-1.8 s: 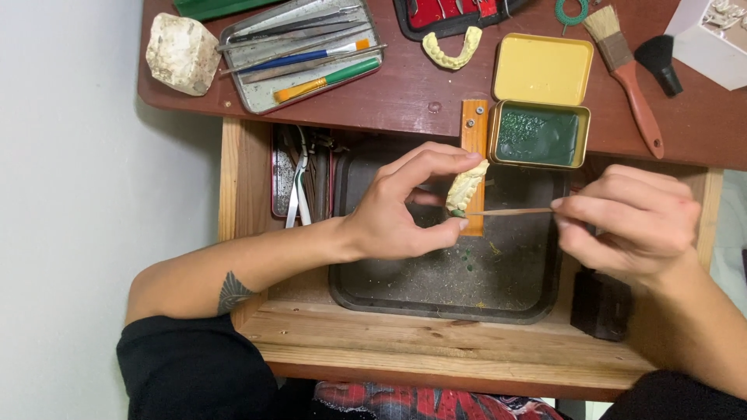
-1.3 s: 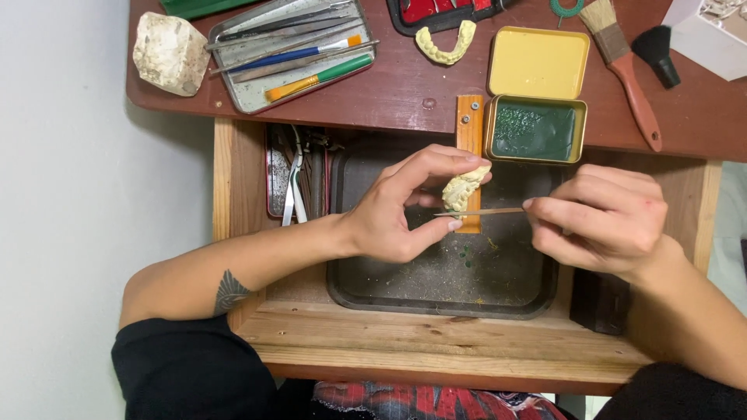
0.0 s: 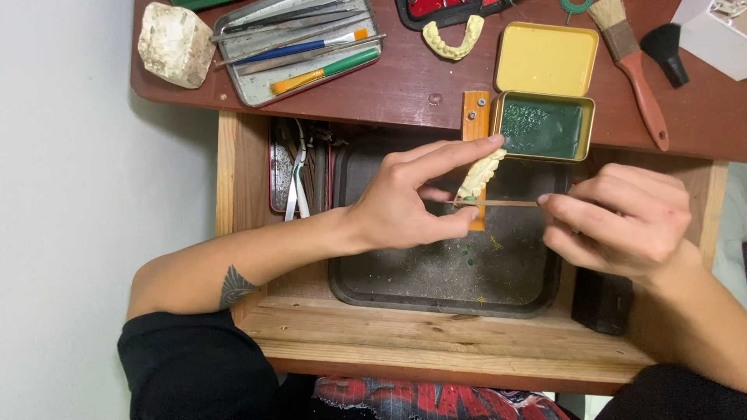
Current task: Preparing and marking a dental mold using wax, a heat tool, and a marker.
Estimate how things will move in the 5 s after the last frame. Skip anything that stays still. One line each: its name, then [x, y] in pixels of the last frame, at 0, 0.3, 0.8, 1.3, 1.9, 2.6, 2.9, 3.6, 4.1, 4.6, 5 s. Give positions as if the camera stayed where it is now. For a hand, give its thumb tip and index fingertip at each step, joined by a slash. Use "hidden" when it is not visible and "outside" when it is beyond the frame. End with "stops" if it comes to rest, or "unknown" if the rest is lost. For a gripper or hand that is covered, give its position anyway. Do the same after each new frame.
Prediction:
yellow dental mold with green wax tooth: [480, 176] [478, 178] [481, 179] [478, 177] [477, 179] [471, 185] [471, 188] [471, 189] [470, 189] [476, 192] [488, 226]
thin metal file: [519, 203] [519, 205] [520, 206] [518, 199] [521, 204] [551, 203] [528, 207] [511, 206] [509, 206] [596, 185] [627, 220]
left hand: [470, 210]/[494, 144] [468, 212]/[492, 146] [470, 212]/[494, 146] [469, 212]/[492, 146] [467, 215]/[489, 151] [464, 210]/[476, 160] [464, 212]/[471, 166] [463, 211]/[465, 170] [465, 211]/[465, 168] [465, 235]/[487, 157] [473, 243]/[485, 216]
right hand: [552, 203]/[551, 201] [545, 199]/[546, 202] [545, 206]/[546, 201] [541, 192]/[546, 199] [544, 192]/[545, 199] [572, 195]/[574, 199] [549, 200]/[550, 202] [534, 198]/[539, 203] [532, 199]/[537, 204] [597, 195]/[598, 182] [518, 243]/[590, 228]

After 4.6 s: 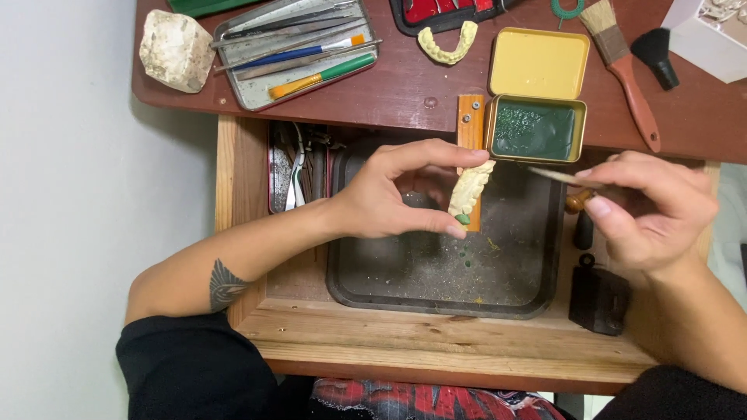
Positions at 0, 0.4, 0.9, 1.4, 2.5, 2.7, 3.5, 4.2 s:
yellow dental mold with green wax tooth: [470, 191] [483, 225] [478, 229] [488, 214] [487, 229] [495, 233] [499, 235] [485, 254]
thin metal file: [589, 184] [621, 221] [640, 249] [653, 253] [662, 259] [676, 253] [682, 250] [691, 247]
left hand: [460, 234]/[481, 157] [468, 242]/[479, 215] [472, 223]/[484, 210] [468, 232]/[474, 208] [468, 243]/[473, 218] [469, 253]/[476, 226] [474, 256]/[476, 222] [459, 285]/[465, 252]
right hand: [590, 194]/[592, 182] [512, 242]/[583, 226] [506, 237]/[581, 238] [515, 230]/[591, 237] [513, 245]/[591, 249] [521, 250]/[606, 251] [523, 256]/[613, 252] [517, 262]/[601, 246]

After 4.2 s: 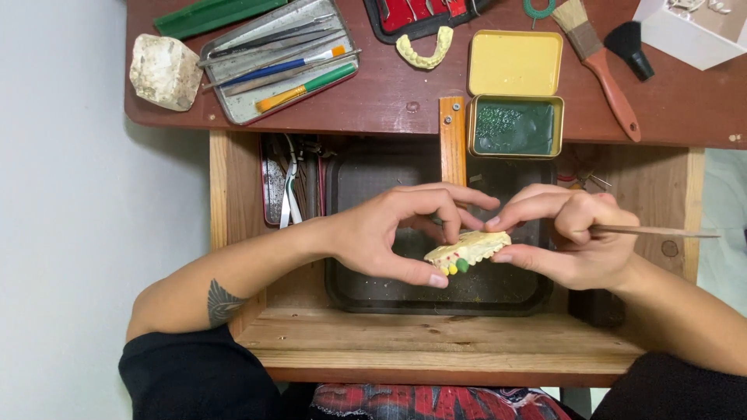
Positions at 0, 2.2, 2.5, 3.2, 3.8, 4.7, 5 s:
yellow dental mold with green wax tooth: [469, 251] [447, 172] [451, 169] [466, 182] [488, 216] stops
thin metal file: [642, 230] [593, 55] stops
black marker pen: hidden hidden hidden [662, 100] [588, 200] [643, 222] [659, 229]
black marker cap: hidden hidden hidden [552, 115] [492, 175] [408, 208] [397, 90]
left hand: [443, 282]/[448, 249] [434, 185]/[462, 151] [439, 185]/[463, 155] [448, 202]/[469, 166] [474, 201]/[478, 160] [419, 221]/[388, 222] [403, 98]/[392, 72]

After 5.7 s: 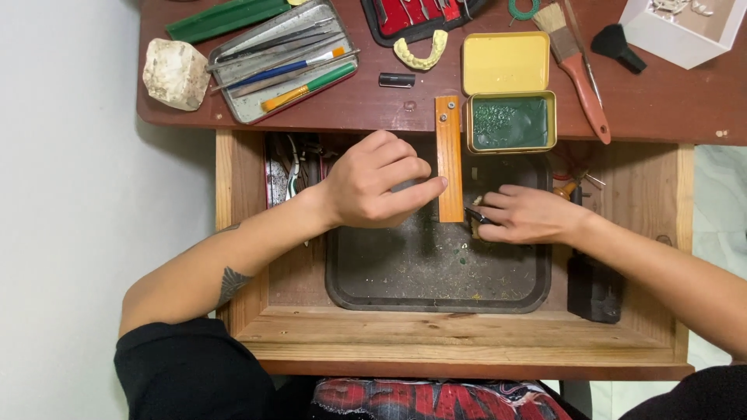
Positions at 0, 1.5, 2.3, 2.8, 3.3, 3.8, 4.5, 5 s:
yellow dental mold with green wax tooth: [480, 219] [447, 164] [437, 169] [435, 171] stops
black marker pen: [496, 222] [530, 202] [534, 217] [524, 214] stops
left hand: [432, 185]/[444, 185] [451, 181]/[447, 165] [445, 187]/[442, 168] stops
right hand: [486, 226]/[492, 227] [468, 197]/[477, 180] [463, 199]/[476, 196] [455, 206]/[467, 198] stops

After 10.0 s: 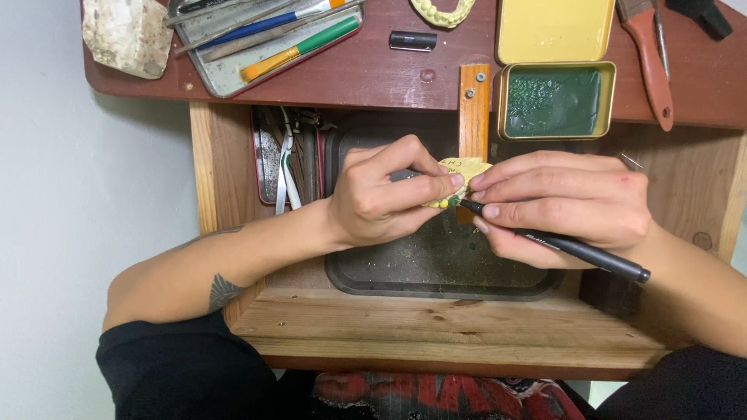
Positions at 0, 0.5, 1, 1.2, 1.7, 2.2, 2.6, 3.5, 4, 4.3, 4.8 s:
black marker pen: [554, 239] [570, 232] [552, 227] [548, 229] [550, 229] stops
right hand: [471, 220]/[483, 212] [478, 217]/[499, 207] [469, 213]/[488, 204] [470, 213]/[486, 204] [469, 210]/[488, 207] [471, 212]/[491, 206] [470, 214]/[493, 211] stops

